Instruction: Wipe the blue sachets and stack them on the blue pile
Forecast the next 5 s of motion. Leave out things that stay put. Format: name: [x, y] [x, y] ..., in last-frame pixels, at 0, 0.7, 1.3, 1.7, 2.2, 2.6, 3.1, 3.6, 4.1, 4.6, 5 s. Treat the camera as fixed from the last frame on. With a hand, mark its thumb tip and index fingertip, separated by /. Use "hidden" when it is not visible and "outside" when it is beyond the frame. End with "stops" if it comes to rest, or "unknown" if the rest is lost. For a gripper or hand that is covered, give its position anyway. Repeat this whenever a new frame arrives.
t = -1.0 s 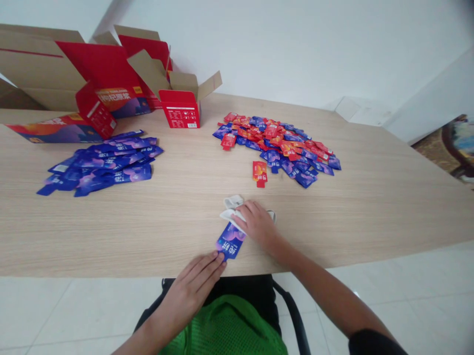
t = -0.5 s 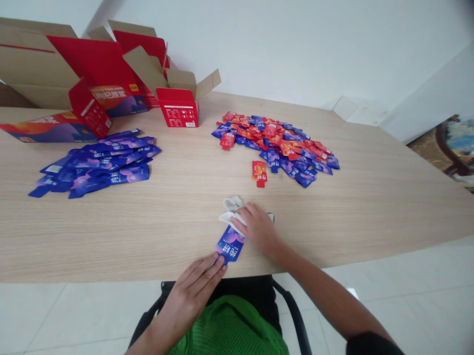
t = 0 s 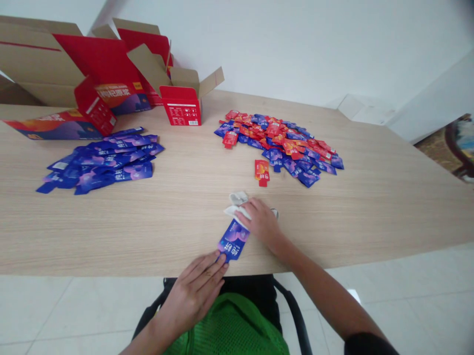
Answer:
white cloth: [238, 206] [246, 202] [238, 213] [239, 206] [231, 212] [214, 241] [212, 244] [222, 229] [245, 199] [243, 201] [262, 200]
blue sachet: [234, 239] [235, 238] [233, 241] [233, 237] [231, 240] [236, 225] [236, 224] [226, 254] [234, 237] [234, 235] [238, 233]
left hand: [218, 282]/[230, 268] [219, 284]/[232, 268] [218, 284]/[232, 269] [216, 283]/[231, 269] [215, 283]/[230, 268] [217, 282]/[230, 268] [216, 281]/[230, 267] [216, 281]/[230, 266] [216, 281]/[230, 266] [217, 281]/[229, 266] [248, 256]/[238, 228]
right hand: [238, 213]/[240, 211] [242, 208]/[243, 203] [237, 219]/[237, 214] [239, 212]/[241, 209] [231, 221]/[234, 216] [216, 252]/[218, 245] [216, 253]/[217, 246] [223, 239]/[223, 232] [243, 202]/[244, 198] [243, 206]/[244, 204] [264, 195]/[265, 191]

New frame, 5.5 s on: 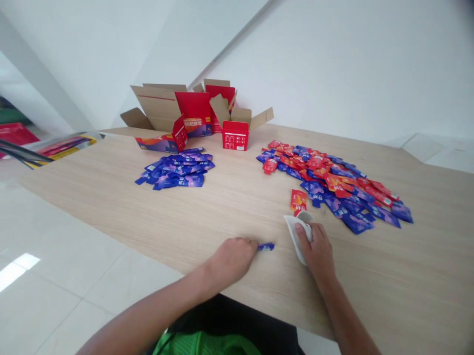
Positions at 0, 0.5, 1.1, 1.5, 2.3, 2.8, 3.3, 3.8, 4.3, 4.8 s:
white cloth: [298, 234] [298, 235] [297, 235] [284, 237] [283, 270] [292, 266] [303, 262] [258, 247] [261, 240] [260, 243]
blue sachet: [315, 191] [315, 191] [315, 191] [315, 191] [318, 187] [320, 219] [279, 258] [267, 270] [268, 267] [265, 266]
left hand: [251, 250]/[255, 253] [171, 160]/[179, 150] [180, 167]/[177, 158] [233, 200]/[238, 192] [328, 212]/[328, 200] [315, 252]/[317, 238] [266, 311]/[276, 285] [257, 304]/[267, 290] stops
right hand: [299, 228]/[300, 227] [299, 227]/[300, 227] [297, 227]/[297, 227] [285, 233]/[285, 233] [278, 281]/[290, 273] unknown

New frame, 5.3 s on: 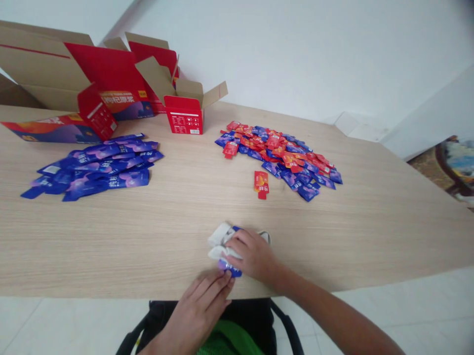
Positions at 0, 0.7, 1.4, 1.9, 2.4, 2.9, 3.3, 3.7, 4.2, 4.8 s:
white cloth: [221, 243] [243, 208] [245, 206] [239, 211] [259, 205] [262, 206] [264, 206] [225, 235] [219, 244] [216, 250]
blue sachet: [230, 264] [237, 249] [237, 248] [238, 249] [244, 248] [251, 238] [247, 247] [233, 258] [232, 264] [246, 235]
left hand: [228, 299]/[235, 283] [227, 299]/[236, 282] [227, 298]/[237, 281] [227, 299]/[236, 282] [247, 285]/[241, 253] [231, 253]/[241, 235] [224, 282]/[233, 259] [215, 299]/[228, 280] [220, 302]/[232, 285] [225, 305]/[233, 285]
right hand: [226, 253]/[227, 246] [240, 217]/[242, 214] [242, 215]/[242, 212] [240, 220]/[241, 217] [262, 202]/[260, 198] [265, 200]/[263, 198] [266, 201]/[264, 198] [227, 245]/[230, 237] [221, 258]/[222, 249] [220, 259]/[221, 250]

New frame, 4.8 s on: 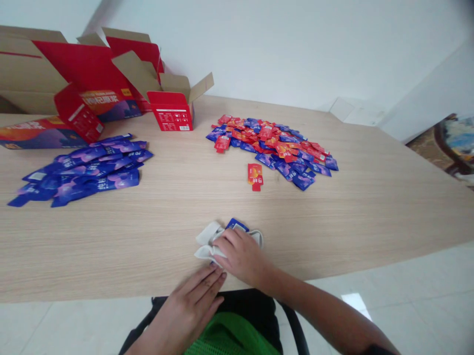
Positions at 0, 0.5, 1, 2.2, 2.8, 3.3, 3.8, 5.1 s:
white cloth: [210, 245] [248, 200] [253, 203] [256, 204] [236, 230] [245, 251] [257, 259] [212, 254]
blue sachet: [235, 228] [233, 250] [219, 235] [80, 155] hidden hidden hidden hidden
blue sachet: hidden [302, 181] [302, 181] [302, 181] [302, 181] [302, 181] [303, 182] [234, 239]
blue sachet: hidden [284, 171] [284, 171] [284, 171] [284, 171] [284, 171] [286, 171] [276, 192]
left hand: [220, 297]/[228, 278] [236, 268]/[230, 240] [220, 243]/[218, 234] [74, 136]/[82, 140] [239, 201]/[235, 209] [289, 194]/[293, 182] [300, 199]/[302, 187] [216, 294]/[227, 280]
right hand: [214, 253]/[215, 244] [250, 195]/[250, 192] [255, 196]/[256, 194] [256, 196]/[258, 194] [235, 227]/[236, 226] [245, 264]/[248, 250] [267, 284]/[259, 269] [214, 267]/[215, 257]

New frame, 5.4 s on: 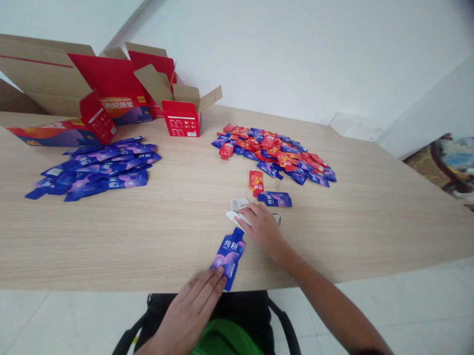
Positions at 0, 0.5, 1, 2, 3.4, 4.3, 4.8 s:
white cloth: [238, 211] [239, 210] [235, 212] [230, 217] [215, 244] [225, 219] [253, 203]
left hand: [208, 295]/[225, 282] [207, 296]/[224, 284] [217, 301]/[225, 286] [213, 297]/[225, 282] [212, 296]/[224, 284] [217, 297]/[227, 280] [239, 239]/[233, 224]
right hand: [237, 220]/[238, 216] [239, 216]/[240, 214] [235, 218]/[236, 217] [230, 224]/[233, 222] [216, 257]/[217, 250] [226, 228]/[229, 225] [256, 199]/[257, 196]

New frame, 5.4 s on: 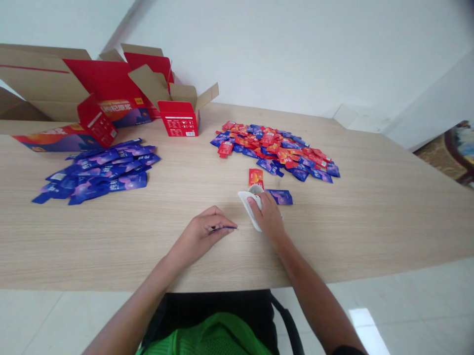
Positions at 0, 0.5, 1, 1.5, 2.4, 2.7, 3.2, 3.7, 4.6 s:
white cloth: [250, 206] [249, 207] [231, 204] [224, 216] [212, 236] [232, 201] [224, 218] [254, 194] [257, 201]
blue sachet: [222, 228] [231, 234] [230, 236] [228, 242] [235, 223] [230, 236] [228, 243] [233, 231] [209, 202]
left hand: [230, 229]/[234, 230] [218, 285]/[227, 265] [223, 292]/[229, 269] [224, 297]/[230, 270] [224, 297]/[228, 270] [223, 297]/[229, 269] [224, 295]/[229, 269] [244, 263]/[240, 235] [197, 211]/[203, 203]
right hand: [251, 199]/[251, 198] [250, 199]/[250, 198] [231, 211]/[234, 207] [225, 224]/[230, 221] [217, 246]/[218, 240] [234, 208]/[236, 206] [226, 227]/[227, 223] [256, 190]/[257, 187] [259, 193]/[261, 191]

